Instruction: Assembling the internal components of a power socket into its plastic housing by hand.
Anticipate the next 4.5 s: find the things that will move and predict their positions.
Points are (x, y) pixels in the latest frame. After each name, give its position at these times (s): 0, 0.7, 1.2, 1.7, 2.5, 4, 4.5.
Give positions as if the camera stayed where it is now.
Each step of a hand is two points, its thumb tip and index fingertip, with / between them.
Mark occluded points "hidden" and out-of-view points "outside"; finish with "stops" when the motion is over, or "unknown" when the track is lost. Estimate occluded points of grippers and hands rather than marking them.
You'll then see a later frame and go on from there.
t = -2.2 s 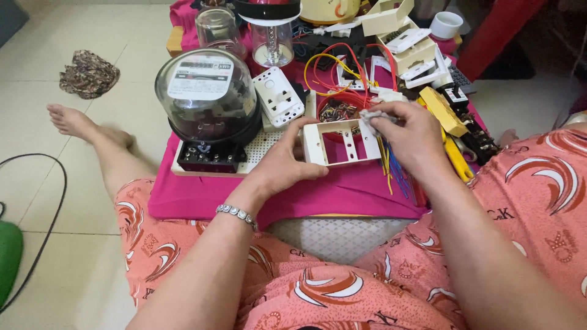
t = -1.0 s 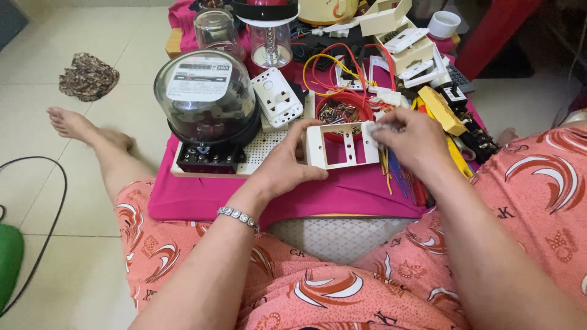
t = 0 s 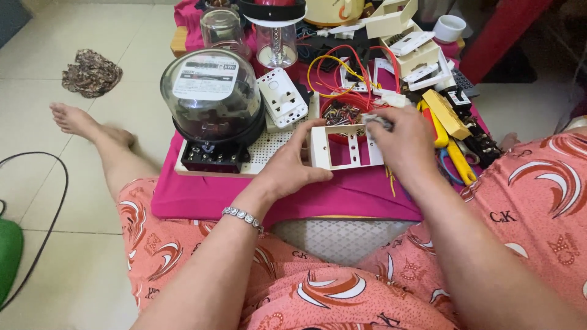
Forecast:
cream plastic socket housing: (347, 148) (339, 149) (327, 147) (337, 144) (317, 135) (316, 134) (322, 134)
small grey wiping rag: (374, 122) (360, 127) (347, 144) hidden hidden hidden hidden
left hand: (336, 178)/(325, 123) (339, 173)/(322, 115) (311, 89)/(324, 114) (325, 112)/(328, 125) (300, 100)/(320, 118) (312, 105)/(321, 119) (318, 109)/(323, 121)
right hand: (369, 128)/(371, 115) (355, 137)/(358, 119) (344, 159)/(340, 134) (342, 157)/(342, 151) (330, 161)/(325, 159) (334, 157)/(328, 151) (334, 163)/(335, 162)

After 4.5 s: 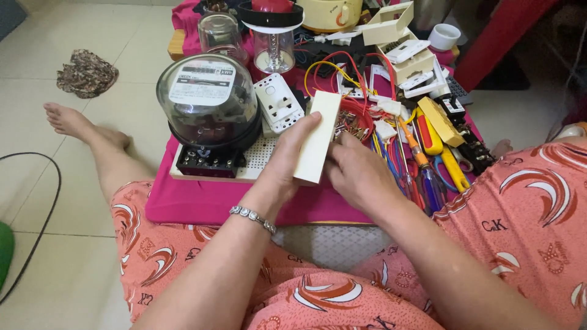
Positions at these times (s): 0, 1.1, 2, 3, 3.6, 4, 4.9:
cream plastic socket housing: (318, 137) (335, 129) (319, 119) (333, 134) (342, 146) (337, 146) (337, 153)
left hand: (315, 112)/(319, 124) (333, 114)/(319, 87) (292, 110)/(325, 115) (304, 121)/(319, 122) (315, 133)/(332, 136) (315, 134)/(333, 138) (319, 130)/(329, 129)
right hand: (330, 166)/(331, 165) (356, 138)/(342, 142) (325, 152)/(321, 135) (338, 158)/(338, 141) (347, 150)/(354, 138) (344, 159)/(349, 145) (348, 173)/(350, 159)

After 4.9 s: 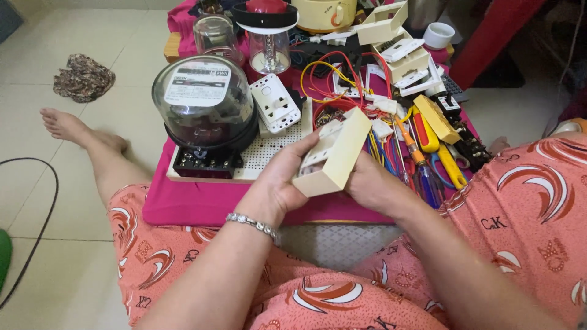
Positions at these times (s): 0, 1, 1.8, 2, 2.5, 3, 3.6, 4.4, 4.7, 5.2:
cream plastic socket housing: (334, 154) (326, 157) (326, 155) (325, 155) (332, 137) (342, 153) (342, 159) (361, 145) (363, 147) (364, 149)
left hand: (315, 132)/(325, 130) (308, 141)/(317, 140) (305, 136)/(318, 138) (295, 129)/(318, 137) (297, 121)/(320, 136) (288, 115)/(313, 118) (276, 112)/(311, 119) (305, 112)/(315, 125) (313, 111)/(320, 123) (317, 114)/(329, 124)
right hand: (344, 174)/(347, 159) (337, 166)/(339, 159) (325, 165)/(326, 164) (323, 164)/(324, 164) (327, 155)/(327, 160) (335, 161)/(334, 151) (339, 176)/(332, 149) (335, 156)/(319, 141) (340, 141)/(334, 133) (335, 140)/(330, 114)

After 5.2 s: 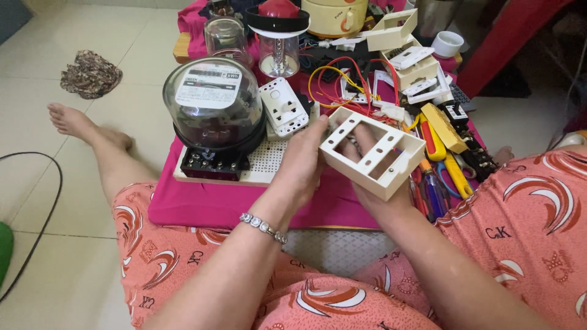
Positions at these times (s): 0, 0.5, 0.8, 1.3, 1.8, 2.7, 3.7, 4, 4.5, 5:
cream plastic socket housing: (371, 152) (355, 148) (326, 131) (372, 117) (363, 120) (366, 119) (368, 125) (365, 125) (370, 122) (365, 122)
small grey wiping rag: hidden hidden hidden (363, 121) (338, 120) (349, 115) (357, 116) (348, 119) hidden hidden
left hand: (326, 115)/(336, 126) (311, 115)/(319, 125) (278, 105)/(289, 109) (316, 104)/(312, 115) (304, 113)/(324, 102) (310, 118)/(328, 112) (314, 120)/(332, 115) (312, 120)/(328, 113) (313, 121)/(333, 115) (313, 125)/(328, 116)
right hand: (343, 142)/(339, 117) (338, 144)/(335, 153) (385, 109)/(334, 130) (376, 115)/(373, 114) (349, 154)/(343, 154) (348, 141)/(352, 142) (347, 142)/(356, 127) (346, 150)/(346, 142) (357, 129)/(362, 108) (354, 138)/(351, 101)

